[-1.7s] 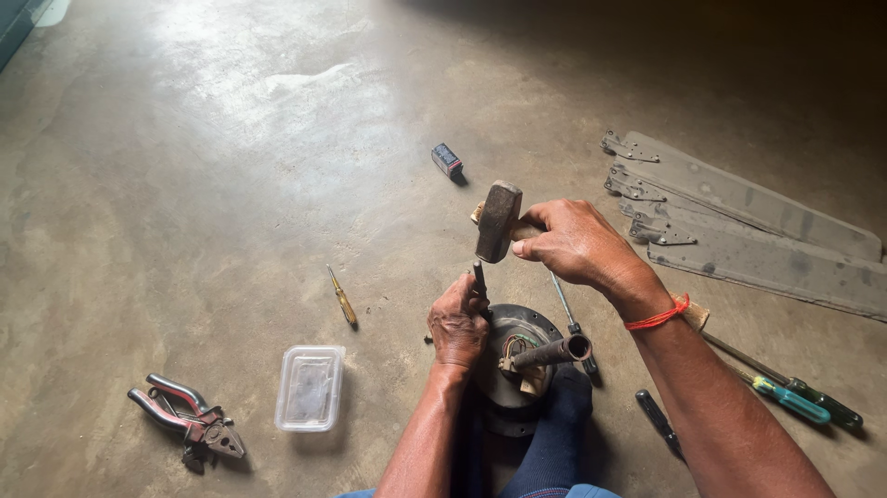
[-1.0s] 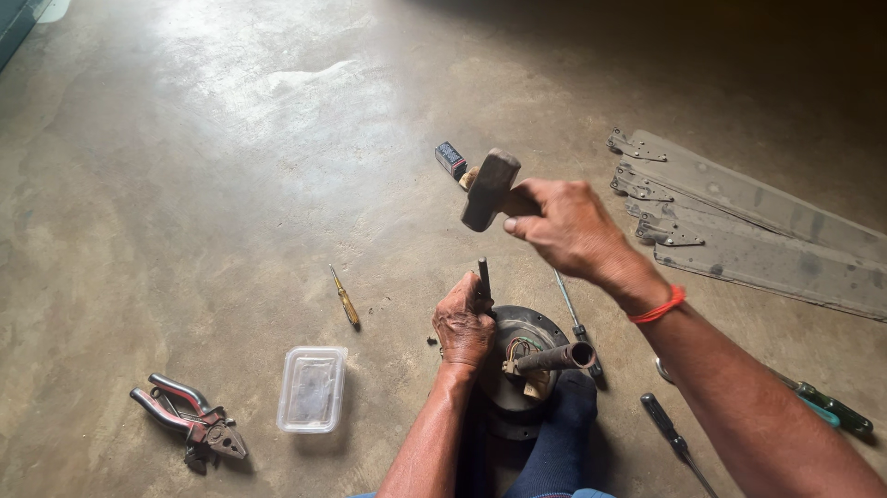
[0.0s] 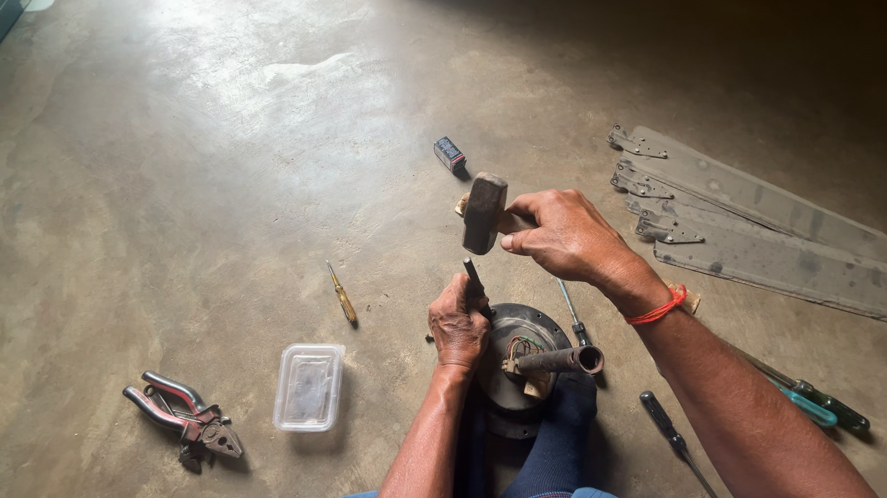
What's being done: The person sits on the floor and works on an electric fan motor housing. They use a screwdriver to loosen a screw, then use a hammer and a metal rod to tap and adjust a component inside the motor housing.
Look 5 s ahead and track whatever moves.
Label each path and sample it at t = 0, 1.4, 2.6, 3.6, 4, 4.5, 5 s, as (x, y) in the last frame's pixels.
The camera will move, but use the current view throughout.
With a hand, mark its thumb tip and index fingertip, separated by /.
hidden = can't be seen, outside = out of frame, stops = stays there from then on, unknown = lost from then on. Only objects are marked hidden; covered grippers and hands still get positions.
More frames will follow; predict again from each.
hammer with wooden handle: (491, 216) (498, 222) (528, 245) (529, 256) (530, 258) (531, 259) (523, 243)
short dark metal rod: (477, 284) (486, 283) (448, 291) (441, 293) (448, 287) (464, 285) (465, 289)
left hand: (475, 299)/(474, 291) (479, 304)/(478, 298) (459, 292)/(451, 287) (451, 284)/(446, 291) (465, 282)/(455, 285) (481, 294)/(471, 291) (478, 298)/(472, 295)
right hand: (506, 244)/(513, 226) (514, 247)/(517, 231) (537, 272)/(545, 256) (536, 280)/(546, 270) (538, 282)/(548, 277) (539, 282)/(549, 278) (532, 268)/(539, 258)

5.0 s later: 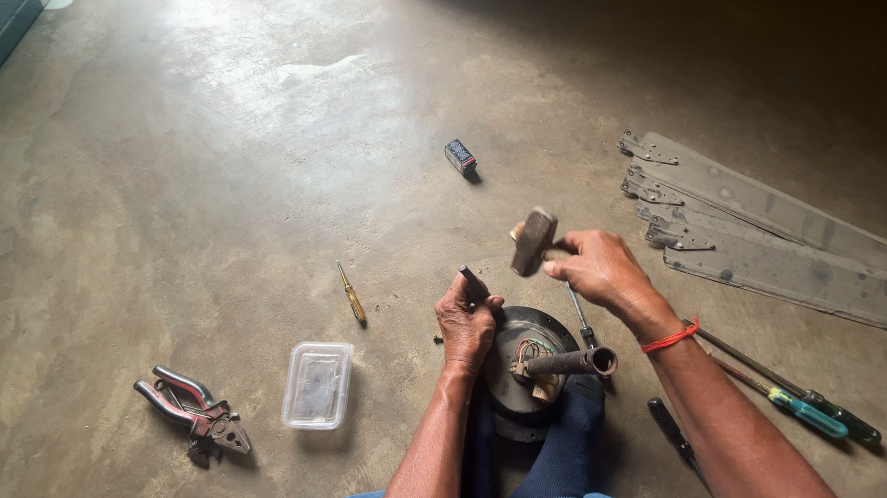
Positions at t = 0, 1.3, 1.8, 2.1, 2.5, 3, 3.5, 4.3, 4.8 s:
hammer with wooden handle: (538, 243) (425, 206) (436, 244) (434, 244) (432, 250) (427, 222) (418, 239) (413, 245) (392, 230)
right hand: (546, 269)/(553, 259) (448, 224)/(458, 221) (462, 245)/(468, 250) (451, 236)/(463, 246) (444, 244)/(471, 255) (455, 224)/(461, 235) (440, 236)/(455, 254) (433, 239)/(458, 256) (420, 233)/(436, 243)

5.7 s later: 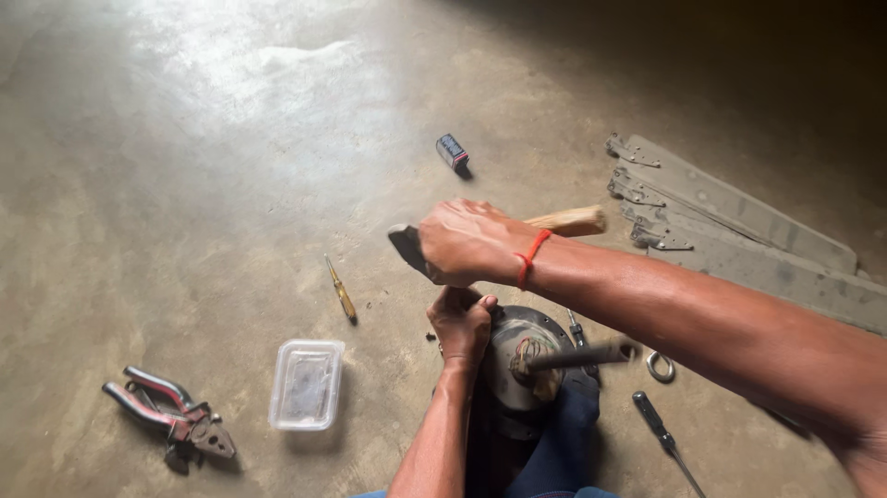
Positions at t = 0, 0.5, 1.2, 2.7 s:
hammer with wooden handle: (413, 248) (413, 229) (408, 218) (477, 219)
right hand: (435, 253)/(446, 255) (449, 228)/(457, 233) (440, 229)/(445, 230) (504, 240)/(501, 231)

